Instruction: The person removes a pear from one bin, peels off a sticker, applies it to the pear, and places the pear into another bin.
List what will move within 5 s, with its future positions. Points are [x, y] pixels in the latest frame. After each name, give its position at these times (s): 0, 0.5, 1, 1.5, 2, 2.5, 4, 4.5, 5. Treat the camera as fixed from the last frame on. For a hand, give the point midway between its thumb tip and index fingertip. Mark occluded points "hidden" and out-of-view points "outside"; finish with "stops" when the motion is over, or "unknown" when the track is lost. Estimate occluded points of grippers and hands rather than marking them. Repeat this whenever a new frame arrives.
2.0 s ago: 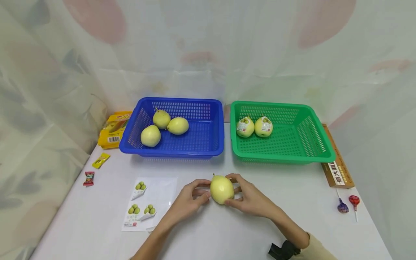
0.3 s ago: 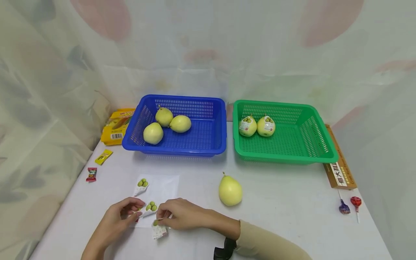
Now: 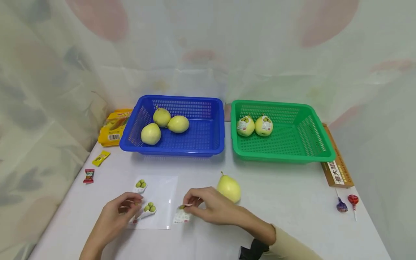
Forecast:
white sticker with pear picture: [182, 214] [228, 187] [231, 193] [230, 192] [230, 194] [230, 192] [226, 196] [224, 197] [228, 192]
left hand: [138, 204] [199, 195] [216, 189] [217, 189] [220, 190] [223, 193] [219, 181] [219, 181] [219, 185]
right hand: [180, 211] [224, 183] [227, 186] [227, 188] [227, 191] [226, 185] stops

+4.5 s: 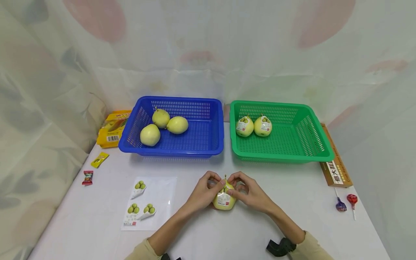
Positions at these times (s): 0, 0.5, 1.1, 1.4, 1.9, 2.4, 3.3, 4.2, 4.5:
yellow pear: [224, 196] [225, 192] [229, 192] [234, 188] [284, 129] [286, 126] [281, 129] stops
white sticker with pear picture: [224, 197] [227, 192] [233, 189] [240, 186] [290, 127] [289, 123] [283, 127] stops
left hand: [218, 182] [218, 185] [219, 186] [219, 179] [230, 161] [234, 162] [235, 163] [182, 155] [177, 155]
right hand: [224, 187] [226, 186] [225, 187] [231, 184] [281, 125] [280, 118] [275, 122] [253, 103] [216, 107]

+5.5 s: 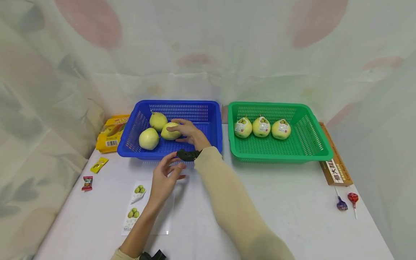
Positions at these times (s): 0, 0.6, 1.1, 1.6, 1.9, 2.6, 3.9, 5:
yellow pear: [172, 131] [172, 138] [172, 141] [180, 120] [197, 118] [235, 185] [233, 199] [233, 202]
left hand: [175, 159] [175, 159] [175, 159] [175, 159] [175, 159] [190, 172] [206, 194] [130, 220]
right hand: [164, 125] [163, 132] [161, 136] [168, 114] [188, 113] [224, 181] [229, 196] [141, 211]

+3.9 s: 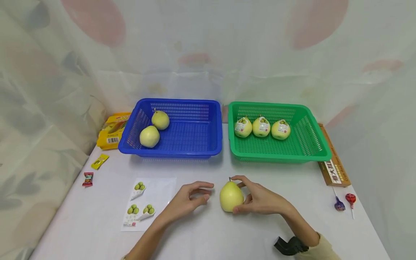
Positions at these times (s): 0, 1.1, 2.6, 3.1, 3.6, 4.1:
white sticker with pear picture: [148, 212] [146, 214] [210, 201] [234, 191] [234, 199] [235, 200]
left hand: [206, 192] [129, 217] [150, 205] [208, 199] [223, 198] [223, 198]
right hand: [228, 194] [140, 208] [207, 195] [229, 191] [228, 200] [230, 200]

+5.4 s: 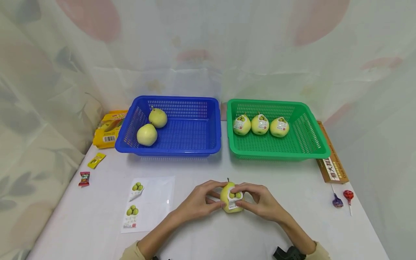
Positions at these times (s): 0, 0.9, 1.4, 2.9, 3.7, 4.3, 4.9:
yellow pear: [232, 198] [233, 195] [233, 197] [233, 200] [232, 200] [234, 198] [244, 175]
white sticker with pear picture: [235, 200] [236, 191] [235, 194] [234, 201] [233, 200] [235, 198] [247, 176]
left hand: [222, 196] [226, 196] [226, 197] [225, 192] [227, 196] [217, 184] [225, 160]
right hand: [230, 200] [228, 192] [230, 187] [231, 189] [227, 198] [229, 199] [239, 181]

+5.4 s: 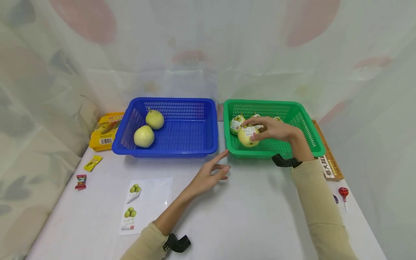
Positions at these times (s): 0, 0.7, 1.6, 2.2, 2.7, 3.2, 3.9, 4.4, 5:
yellow pear: [249, 136] [242, 143] stops
white sticker with pear picture: [251, 133] [243, 140] stops
left hand: [225, 159] [226, 160] [212, 161] [159, 154] [155, 153] [155, 154] [153, 155] stops
right hand: [242, 134] [235, 143] [241, 128] [203, 122] [177, 130] [152, 129] [141, 128] [132, 135] [132, 138]

